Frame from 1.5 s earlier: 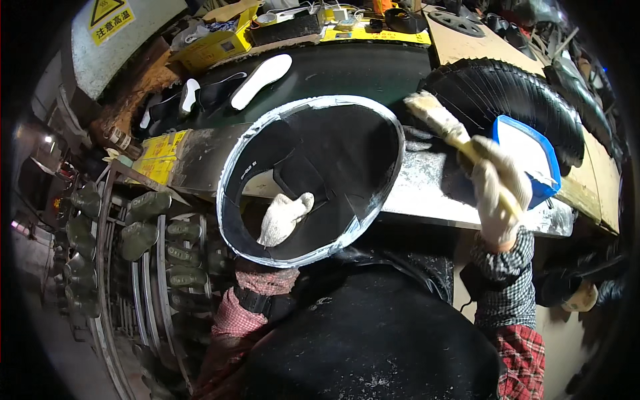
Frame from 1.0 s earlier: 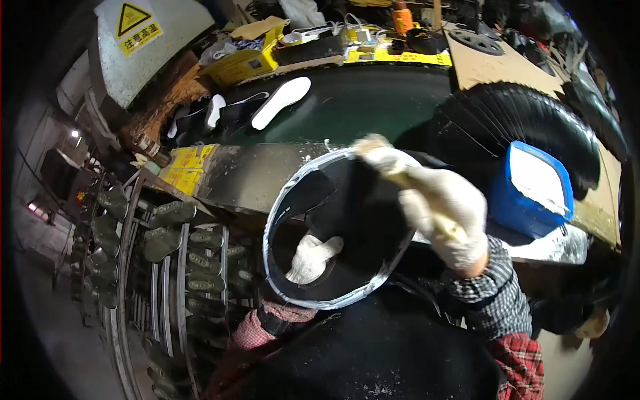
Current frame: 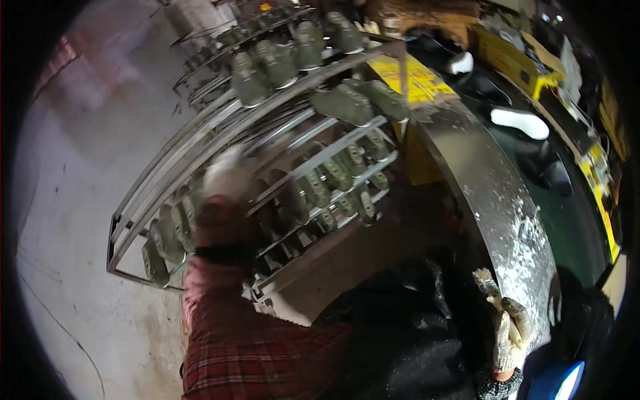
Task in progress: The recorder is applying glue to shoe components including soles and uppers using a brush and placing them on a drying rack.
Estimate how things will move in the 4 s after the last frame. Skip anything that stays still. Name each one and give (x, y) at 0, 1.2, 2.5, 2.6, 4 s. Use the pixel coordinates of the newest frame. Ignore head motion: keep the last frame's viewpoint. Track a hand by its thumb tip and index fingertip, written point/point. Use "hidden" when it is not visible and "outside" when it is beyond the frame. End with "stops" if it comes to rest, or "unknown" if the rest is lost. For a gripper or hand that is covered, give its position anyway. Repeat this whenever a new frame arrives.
wooden-handled glue brush: (496, 302) hidden (501, 319) (523, 292) hidden
green shoe last with white insole: hidden (485, 242) (475, 266) (476, 263) (529, 125)
left hand: (252, 159)/(242, 145) (475, 230)/(487, 256) (457, 244)/(472, 280) (459, 240)/(474, 276) (537, 192)/(533, 203)

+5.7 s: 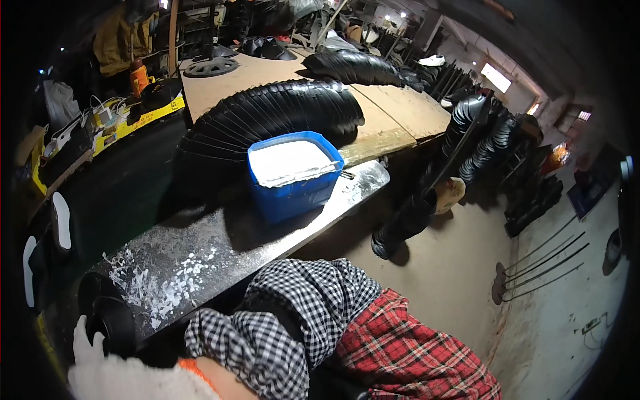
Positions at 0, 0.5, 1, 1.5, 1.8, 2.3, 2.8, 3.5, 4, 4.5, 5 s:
wooden-handled glue brush: hidden (326, 146) (318, 196) (190, 272) (108, 364) (209, 338) (214, 293) (185, 327) (202, 352) (217, 307) (170, 272)
black shoe upper: (108, 315) (99, 345) (146, 322) (122, 334) (118, 283) (133, 311) (110, 296) (55, 248) stops
left hand: (121, 342)/(114, 322) (116, 361)/(116, 351) (162, 337)/(159, 324) (137, 345)/(131, 327) (142, 325)/(143, 314) (135, 329)/(138, 319) (124, 317)/(130, 306) unknown

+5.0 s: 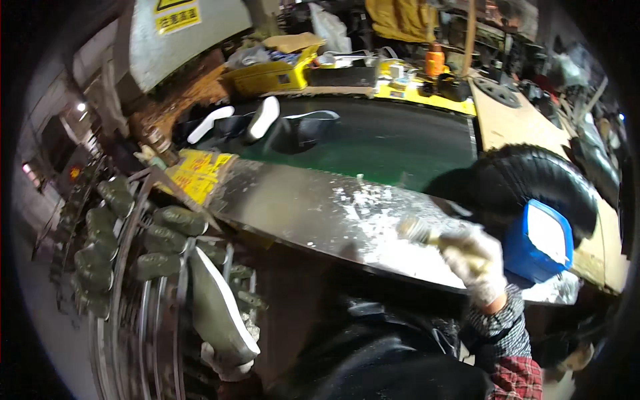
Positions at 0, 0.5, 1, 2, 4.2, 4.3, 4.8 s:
wooden-handled glue brush: (440, 241) (566, 247) (398, 259) (358, 314) (566, 272) (548, 263) (415, 227)
green shoe last with white insole: (220, 305) (315, 235) (326, 265) (364, 243) (307, 113) stops
black shoe upper: hidden hidden hidden hidden (337, 256) (311, 270) (317, 241)
left hand: (204, 348)/(219, 313) (337, 272)/(379, 251) (303, 277)/(343, 284) (311, 268)/(346, 267) (338, 297)/(335, 264) (326, 305)/(324, 281) (318, 258)/(314, 235)
right hand: (451, 251)/(450, 239) (570, 238)/(568, 241) (409, 262)/(406, 249) (373, 318)/(368, 311) (566, 262)/(564, 265) (554, 259)/(553, 261) (429, 225)/(420, 222)

